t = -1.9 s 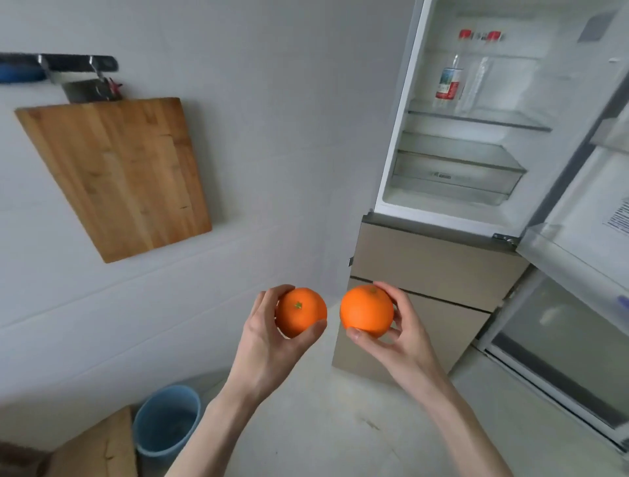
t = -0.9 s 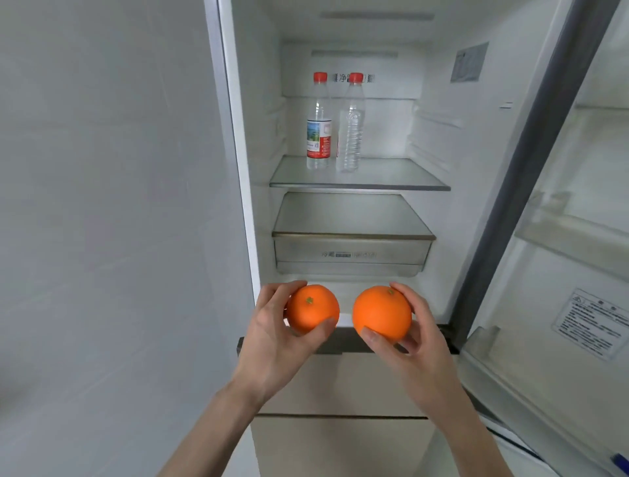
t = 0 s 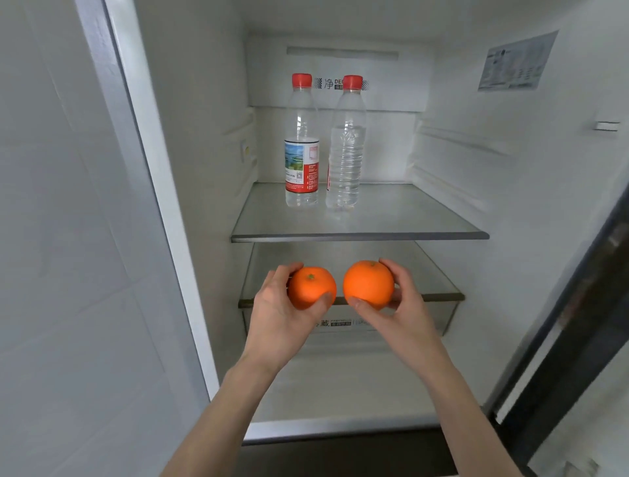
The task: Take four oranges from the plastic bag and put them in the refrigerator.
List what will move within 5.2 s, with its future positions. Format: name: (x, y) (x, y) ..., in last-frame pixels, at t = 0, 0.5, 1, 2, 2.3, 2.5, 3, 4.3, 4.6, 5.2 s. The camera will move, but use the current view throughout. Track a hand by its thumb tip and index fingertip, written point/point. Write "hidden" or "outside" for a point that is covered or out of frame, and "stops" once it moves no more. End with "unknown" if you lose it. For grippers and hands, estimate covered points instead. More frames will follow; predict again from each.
orange: (312, 287) (292, 261) (293, 257) (298, 278) hidden hidden hidden hidden hidden hidden
orange: (369, 284) (331, 259) (328, 255) (337, 271) hidden hidden hidden hidden hidden hidden
left hand: (331, 297)/(304, 264) (308, 271)/(290, 248) (307, 265)/(286, 234) (201, 463)/(170, 429) unknown
right hand: (350, 302)/(377, 260) (320, 276)/(338, 245) (317, 276)/(340, 238) (234, 405)/(242, 348) outside unknown

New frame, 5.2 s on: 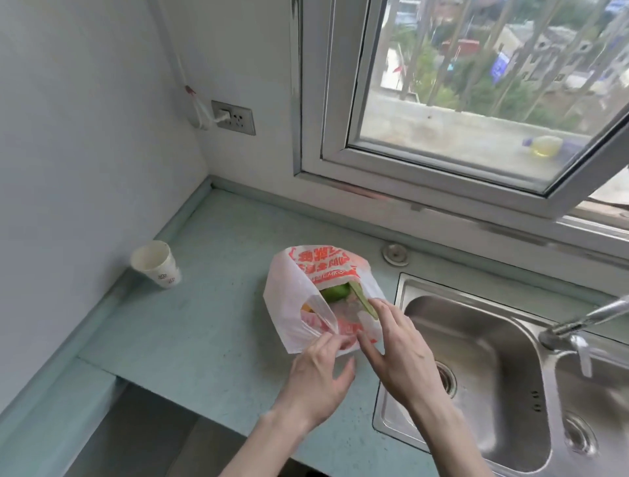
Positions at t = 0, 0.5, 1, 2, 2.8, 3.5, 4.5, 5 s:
orange: hidden hidden (324, 248) (324, 248) (324, 248) (332, 251) (325, 270) (333, 263)
orange: hidden hidden (349, 256) (349, 256) (349, 256) (349, 261) (365, 265) (392, 276)
white plastic bag with red print: (322, 297) (322, 298) (324, 277) (328, 280) (331, 282) stops
left hand: (355, 354)/(355, 340) (334, 304)/(335, 301) (301, 266)/(292, 252) (310, 232)/(303, 241) (326, 252)/(324, 237) (333, 264)/(324, 245) (339, 284)/(323, 257) (347, 290)/(340, 248)
right hand: (359, 331)/(368, 299) (344, 304)/(343, 288) (348, 250)/(345, 225) (340, 262)/(349, 264) (351, 259)/(347, 239) (346, 271)/(351, 254) (349, 278)/(360, 250) (365, 290)/(405, 260)

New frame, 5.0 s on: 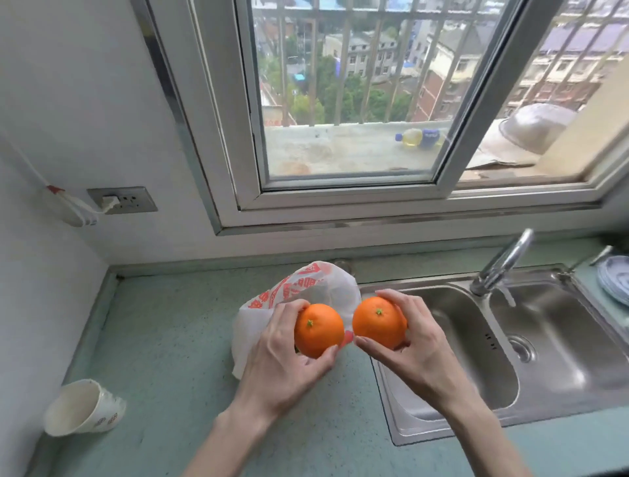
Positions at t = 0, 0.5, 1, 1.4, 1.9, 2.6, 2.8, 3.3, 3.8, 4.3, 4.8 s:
orange: (317, 330) (498, 437) outside hidden hidden hidden hidden hidden hidden hidden hidden
orange: (379, 323) outside hidden hidden hidden hidden hidden hidden hidden hidden hidden
left hand: (339, 349)/(313, 308) (513, 475)/(491, 395) unknown
right hand: (358, 343)/(376, 295) outside/(620, 464) unknown

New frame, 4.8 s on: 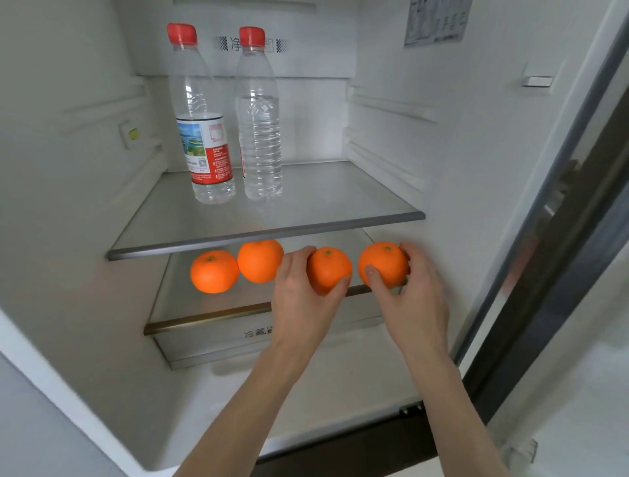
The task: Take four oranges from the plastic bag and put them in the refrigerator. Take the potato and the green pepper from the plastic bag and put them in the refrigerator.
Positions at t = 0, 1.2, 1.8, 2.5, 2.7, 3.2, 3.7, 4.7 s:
orange: (328, 270) (332, 250) (329, 254) (329, 254) (329, 254) hidden hidden hidden
orange: (383, 266) (372, 248) (373, 252) (373, 252) (373, 252) hidden hidden hidden
left hand: (347, 277)/(316, 248) (346, 259)/(316, 228) (341, 275)/(316, 249) (373, 407)/(358, 359) outside/(465, 443) unknown
right hand: (371, 269)/(401, 244) (354, 259)/(389, 229) (360, 280)/(396, 246) (434, 458)/(486, 408) outside unknown

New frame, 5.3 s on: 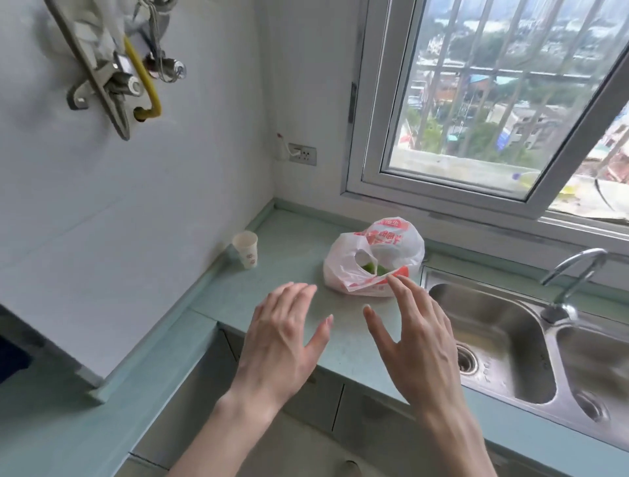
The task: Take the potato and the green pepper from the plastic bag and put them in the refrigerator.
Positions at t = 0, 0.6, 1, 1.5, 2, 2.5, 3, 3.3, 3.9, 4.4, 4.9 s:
potato: hidden hidden hidden hidden hidden (356, 225) (356, 225) (356, 225) (349, 250) (352, 259) (361, 245)
green bell pepper: (372, 269) (372, 269) (372, 269) (372, 269) (372, 269) (372, 269) (372, 269) (372, 269) (367, 272) (368, 271) (379, 253)
white plastic bag with red print: (374, 258) (374, 258) (374, 258) (370, 256) (367, 263) (370, 257) (363, 250) (363, 245) (361, 264) stops
left hand: (327, 315)/(311, 290) (367, 244)/(354, 234) (363, 242)/(361, 237) (382, 242)/(383, 240) (345, 256)/(341, 246) (338, 255)/(348, 249) (320, 243)/(323, 240) (355, 238)/(356, 240) (347, 271)/(341, 264) (345, 286)/(346, 268) (360, 277)/(355, 258)
right hand: (370, 311)/(390, 278) (397, 240)/(409, 224) (391, 236)/(401, 225) (386, 241)/(393, 231) (373, 253)/(371, 242) (370, 249)/(366, 236) (386, 238)/(390, 217) (370, 240)/(368, 229) (375, 276)/(367, 261) (373, 281)/(373, 263) (380, 266)/(380, 244)

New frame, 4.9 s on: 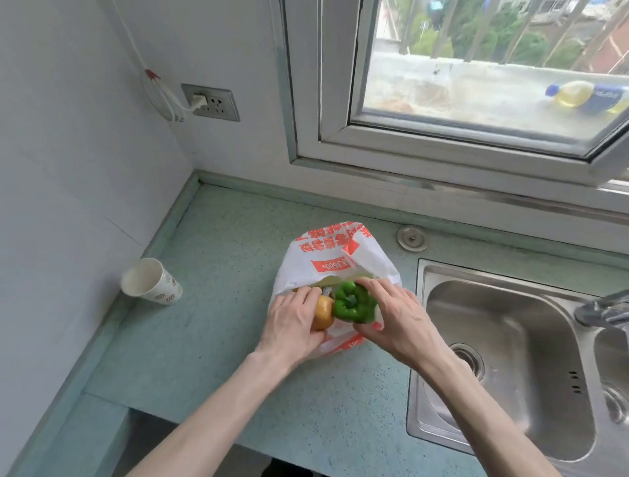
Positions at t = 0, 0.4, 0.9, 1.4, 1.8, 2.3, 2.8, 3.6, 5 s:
potato: (320, 312) (335, 322) (435, 441) hidden hidden hidden hidden hidden hidden
green bell pepper: (354, 302) (407, 297) outside hidden hidden hidden hidden hidden hidden
left hand: (327, 334)/(318, 295) (353, 332)/(332, 289) (439, 436)/(433, 365) outside unknown
right hand: (357, 326)/(355, 283) (390, 324)/(424, 277) outside unknown

